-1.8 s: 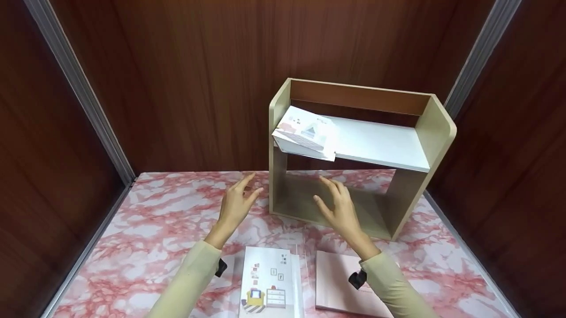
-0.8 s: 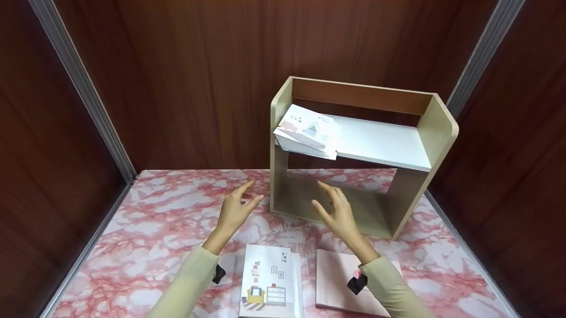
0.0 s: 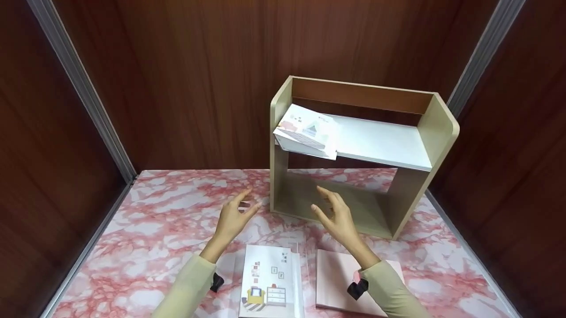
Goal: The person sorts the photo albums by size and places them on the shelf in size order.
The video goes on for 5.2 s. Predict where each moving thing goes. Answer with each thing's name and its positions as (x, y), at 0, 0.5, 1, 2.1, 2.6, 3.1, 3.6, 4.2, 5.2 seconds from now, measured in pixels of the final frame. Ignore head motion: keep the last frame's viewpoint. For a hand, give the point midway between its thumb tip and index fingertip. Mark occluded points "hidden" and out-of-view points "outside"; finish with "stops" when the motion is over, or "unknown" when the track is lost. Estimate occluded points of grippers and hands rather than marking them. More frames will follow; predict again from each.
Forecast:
left hand: (261, 194) (261, 198) (259, 202) (259, 210) (259, 215) (257, 217) (254, 221) (251, 224) (251, 233)
right hand: (319, 194) (319, 198) (318, 202) (318, 210) (319, 213) (318, 216) (319, 218) (319, 221) (318, 230)

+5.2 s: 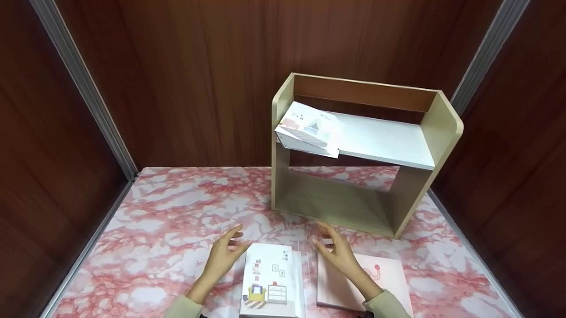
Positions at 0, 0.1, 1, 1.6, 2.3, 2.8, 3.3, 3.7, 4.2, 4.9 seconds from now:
left hand: (252, 230) (251, 231) (249, 239) (248, 244) (247, 248) (247, 250) (249, 257) (250, 261) (252, 264) (256, 268)
right hand: (319, 229) (319, 229) (319, 236) (318, 240) (315, 246) (311, 250) (310, 256) (308, 259) (306, 262) (304, 268)

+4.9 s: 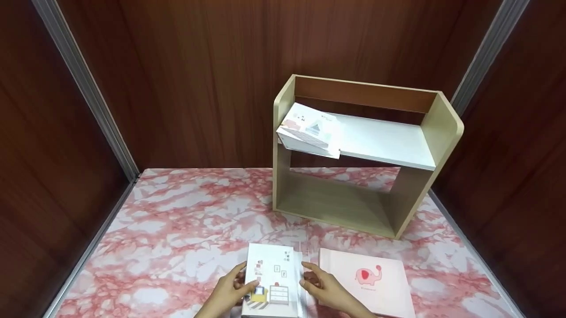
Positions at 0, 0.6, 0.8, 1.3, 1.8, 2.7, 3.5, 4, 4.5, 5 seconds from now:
left hand: (258, 269) (259, 273) (260, 275) (260, 277) (260, 278) (261, 280) (263, 279) (262, 277) (259, 274) (258, 274)
right hand: (306, 268) (306, 273) (306, 274) (307, 274) (307, 274) (305, 277) (302, 280) stops

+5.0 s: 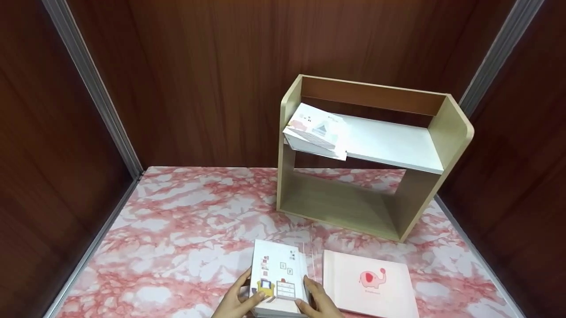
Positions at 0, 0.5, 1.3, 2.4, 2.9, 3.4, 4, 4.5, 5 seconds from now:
stack of white photo albums with yellow armchair cover: (279, 277) (280, 275) (284, 270) (291, 262) (294, 259) (297, 256) (299, 252) (302, 250) (305, 248)
left hand: (262, 274) (262, 273) (265, 268) (271, 262) (273, 258) (275, 257) (279, 253) (281, 251) (284, 249)
right hand: (304, 284) (305, 284) (310, 277) (316, 271) (320, 268) (323, 265) (325, 262) (328, 261) (331, 259)

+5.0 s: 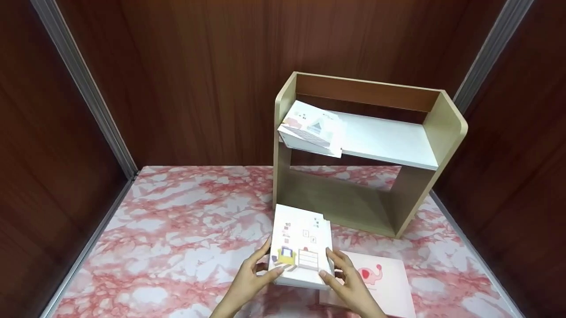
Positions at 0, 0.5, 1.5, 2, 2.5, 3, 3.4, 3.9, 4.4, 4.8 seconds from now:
stack of white photo albums with yellow armchair cover: (301, 246) (303, 243) (307, 241) (307, 239) (309, 236) (312, 234) (314, 233) (315, 232) (317, 230) (319, 228)
left hand: (280, 248) (281, 247) (284, 244) (286, 241) (287, 240) (289, 238) (290, 237) (292, 236) stops
right hand: (327, 256) (329, 255) (332, 252) (334, 250) (335, 248) (339, 247) (340, 246) (342, 245) (344, 244) (346, 242)

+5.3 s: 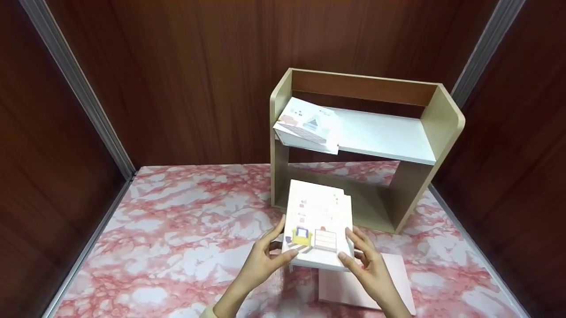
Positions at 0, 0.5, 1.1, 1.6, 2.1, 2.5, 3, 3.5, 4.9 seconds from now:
stack of white photo albums with yellow armchair cover: (318, 224) (321, 221) (322, 218) (321, 215) (322, 213) (322, 212) (322, 210) (322, 208) (323, 200)
left hand: (294, 230) (296, 228) (297, 225) (296, 223) (296, 221) (297, 220) (296, 217) (296, 216) (297, 209)
right hand: (347, 238) (348, 236) (350, 232) (352, 231) (352, 230) (353, 228) (352, 227) (352, 225) (353, 219)

